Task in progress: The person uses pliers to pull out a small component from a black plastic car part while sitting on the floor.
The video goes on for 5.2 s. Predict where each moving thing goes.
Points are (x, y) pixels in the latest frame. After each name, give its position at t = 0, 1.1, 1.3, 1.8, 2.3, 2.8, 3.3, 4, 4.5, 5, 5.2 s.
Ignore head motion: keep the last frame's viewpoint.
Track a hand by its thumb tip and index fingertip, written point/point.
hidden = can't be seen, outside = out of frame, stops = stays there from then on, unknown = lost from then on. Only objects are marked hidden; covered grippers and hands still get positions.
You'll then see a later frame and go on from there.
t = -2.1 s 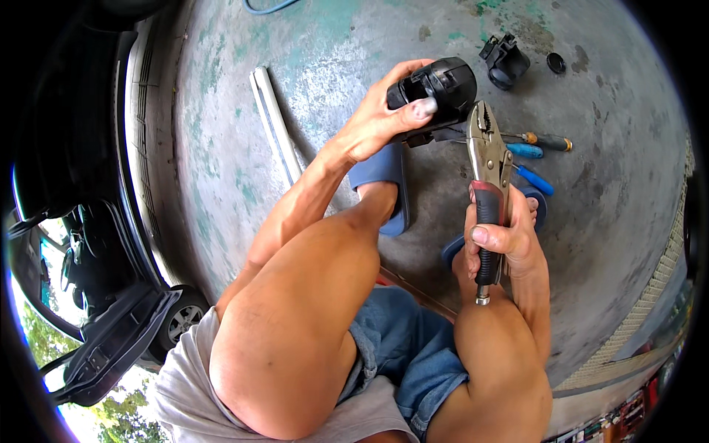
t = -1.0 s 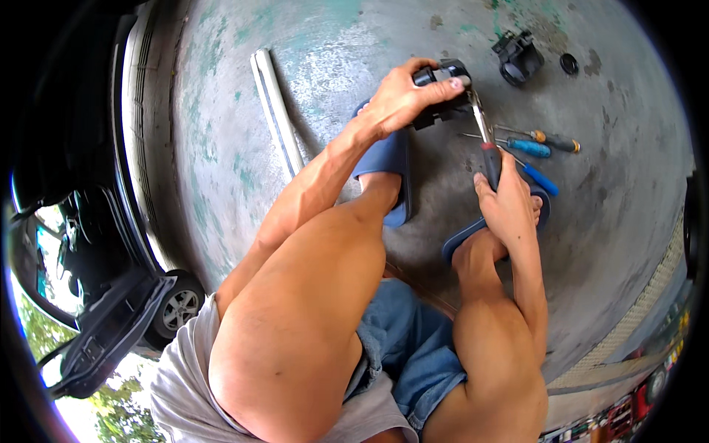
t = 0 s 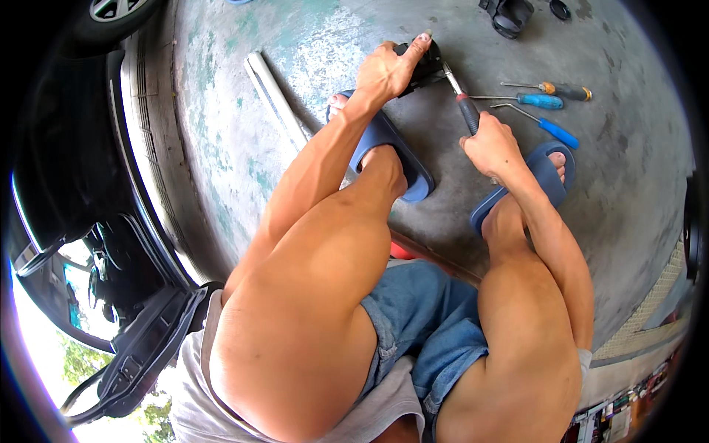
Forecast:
black plastic car part: (421, 65) (419, 64) (413, 60) (400, 51) (387, 47) (388, 71) (390, 77) (383, 77) (393, 72) (386, 76) (384, 77)
locking pliers with red and black grip: (462, 97) (462, 104) (459, 95) (454, 83) (442, 74) (437, 101) (442, 107) (436, 102) stops
left hand: (429, 42)/(389, 55) (420, 56)/(399, 58) (408, 51)/(393, 55) (410, 15)/(402, 24) (412, 5)/(407, 19) (403, 38)/(403, 56) (393, 59)/(402, 60) (390, 54)/(398, 61) (406, 45)/(386, 46) (385, 53)/(385, 49) (384, 52)/(385, 49)
right hand: (475, 140)/(479, 130) (470, 139)/(475, 120) (472, 134)/(477, 118) (462, 126)/(470, 111) (453, 114)/(463, 100) (448, 137)/(458, 121) (453, 142)/(461, 125) (457, 137)/(459, 118) stops

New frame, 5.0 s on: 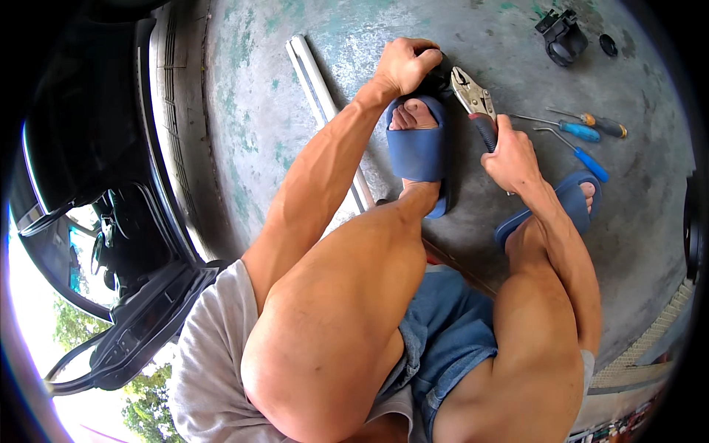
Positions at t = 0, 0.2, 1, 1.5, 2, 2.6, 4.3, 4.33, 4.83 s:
black plastic car part: (433, 80) (430, 80) (436, 79) (430, 7) outside outside (490, 46) (488, 47) (487, 37)
locking pliers with red and black grip: (481, 112) (476, 110) (479, 112) (510, 73) (518, 80) (529, 100) (545, 113) stops
left hand: (436, 57)/(434, 52) (434, 56)/(434, 52) (441, 60)/(439, 52) (425, 28)/outside (353, 21)/outside (356, 18)/outside (493, 12)/(451, 64) (490, 10)/(451, 64) (481, 13)/(451, 56)
right hand: (494, 151)/(499, 133) (494, 149)/(498, 131) (491, 154)/(501, 138) (510, 128)/(533, 94) (519, 160)/(551, 87) (527, 181)/(566, 95) (528, 167)/(525, 133) (527, 167)/(524, 133) (526, 170)/(530, 119)

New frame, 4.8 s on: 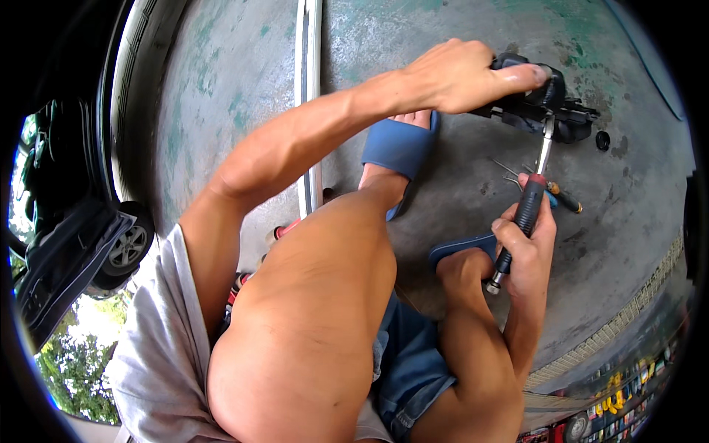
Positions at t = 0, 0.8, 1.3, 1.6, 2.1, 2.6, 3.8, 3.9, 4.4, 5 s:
black plastic car part: (525, 97) (503, 96) (498, 75) (469, 63) (480, 76) (466, 88) (494, 121) (496, 120) (484, 77) (506, 85)
locking pliers with red and black grip: (536, 183) (524, 177) (529, 171) (524, 174) (505, 192) (486, 190) (445, 187) (440, 191) (529, 245) (540, 231)
left hand: (540, 83)/(475, 89) (507, 84)/(459, 89) (488, 81)/(465, 50) (424, 50)/(450, 52) (437, 76)/(460, 57) (426, 81)/(442, 72) (461, 99)/(472, 109) (465, 90)/(482, 105) (451, 33)/(489, 51) (479, 31)/(517, 81)
right hand: (501, 221)/(518, 177) (504, 214)/(521, 192) (518, 210)/(543, 191) (509, 239)/(529, 196) (508, 255)/(523, 220) (480, 258)/(494, 219) (484, 226)/(484, 198) (473, 222)/(481, 194) (496, 277)/(512, 246) (524, 262)/(505, 216)

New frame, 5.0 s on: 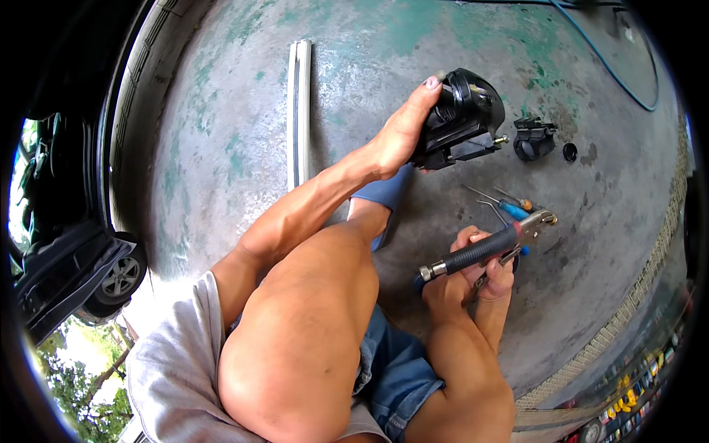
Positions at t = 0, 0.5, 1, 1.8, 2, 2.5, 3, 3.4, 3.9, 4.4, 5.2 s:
black plastic car part: (460, 116) (467, 124) (474, 127) (487, 140) (491, 145) (492, 150) (492, 155) (492, 157) (494, 156) (494, 157) (480, 164)
locking pliers with red and black grip: (507, 238) (507, 229) (527, 248) (535, 213) (531, 207) (528, 213) (523, 214) (524, 216) (525, 217) (526, 217) (511, 225)
left hand: (432, 75)/(472, 111) (430, 83)/(466, 113) (443, 91)/(470, 124) (462, 114)/(471, 132) (465, 117)/(469, 137) (470, 112)/(479, 147) (468, 109)/(488, 140) (465, 114)/(485, 145) (469, 117)/(483, 133) (471, 113)/(488, 138) (446, 119)/(467, 141)
right hand: (496, 268)/(474, 230) (505, 277)/(486, 214) (517, 290)/(494, 220) (518, 233)/(541, 194) (517, 228)/(541, 190) (523, 226)/(540, 191) (518, 226)/(537, 190) (518, 225)/(538, 190) (520, 221)/(538, 195) (520, 223)/(539, 198) (503, 235)/(525, 208)

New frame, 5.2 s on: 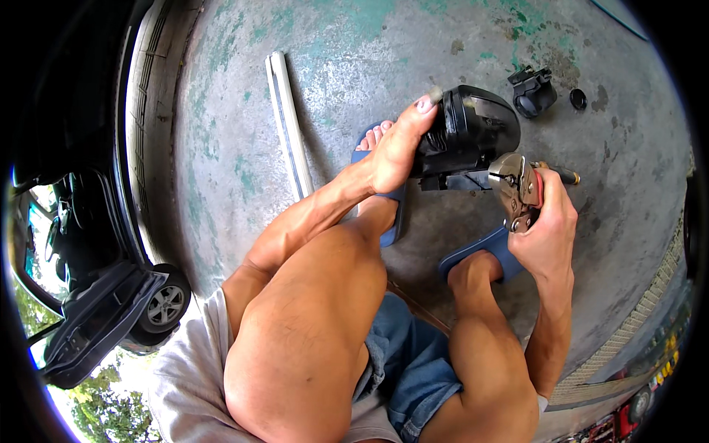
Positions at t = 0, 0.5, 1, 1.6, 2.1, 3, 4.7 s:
black plastic car part: (470, 133) (474, 131) (473, 136) (452, 143) (470, 152) (454, 142) (406, 113)
locking pliers with red and black grip: (521, 195) (525, 192) (520, 198) (496, 211) (515, 213) (500, 201) (484, 182)
left hand: (415, 93)/(453, 111) (434, 95)/(465, 113) (425, 100)/(455, 114) (404, 104)/(437, 114) (447, 204)/(479, 102) (456, 209)/(440, 87) (438, 179)/(388, 85)
right hand: (514, 207)/(532, 172) (526, 191)/(539, 165) (515, 195)/(540, 176) (504, 236)/(510, 208) (522, 213)/(533, 193) (510, 207)/(516, 190) (487, 204)/(503, 193)

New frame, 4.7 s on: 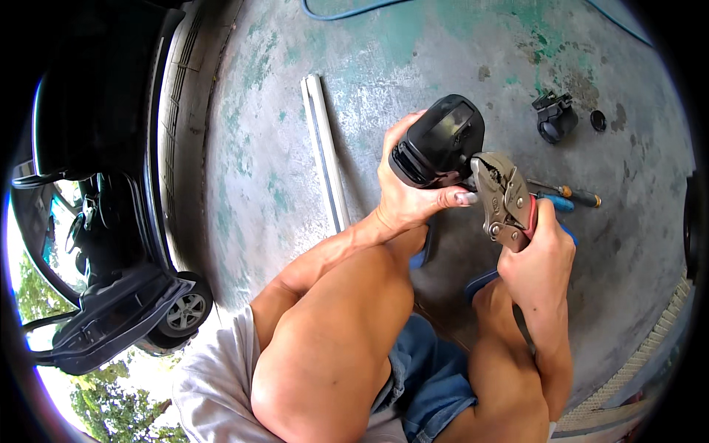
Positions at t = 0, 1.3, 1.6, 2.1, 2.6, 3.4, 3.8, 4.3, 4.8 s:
black plastic car part: (440, 142) (463, 156) (455, 147) (468, 156) (455, 149) (470, 160) (504, 135) (491, 104) (469, 98)
locking pliers with red and black grip: (511, 207) (516, 230) (514, 220) (517, 223) (512, 224) (524, 228) (524, 236) (528, 203) (509, 189)
left hand: (468, 205)/(423, 114) (467, 220)/(469, 140) (472, 214)/(450, 118) (462, 207)/(467, 160) (470, 216)/(445, 120) (474, 218)/(475, 140) (481, 198)/(503, 117) (475, 140)/(494, 111) (452, 130)/(470, 103)
right hand: (513, 229)/(528, 218) (528, 241)/(542, 235) (517, 234)/(532, 221) (528, 234)/(539, 229) (518, 238)/(531, 227) (535, 240)/(550, 224) (524, 306)/(509, 270) (550, 273)/(526, 256) (524, 275)/(520, 232)

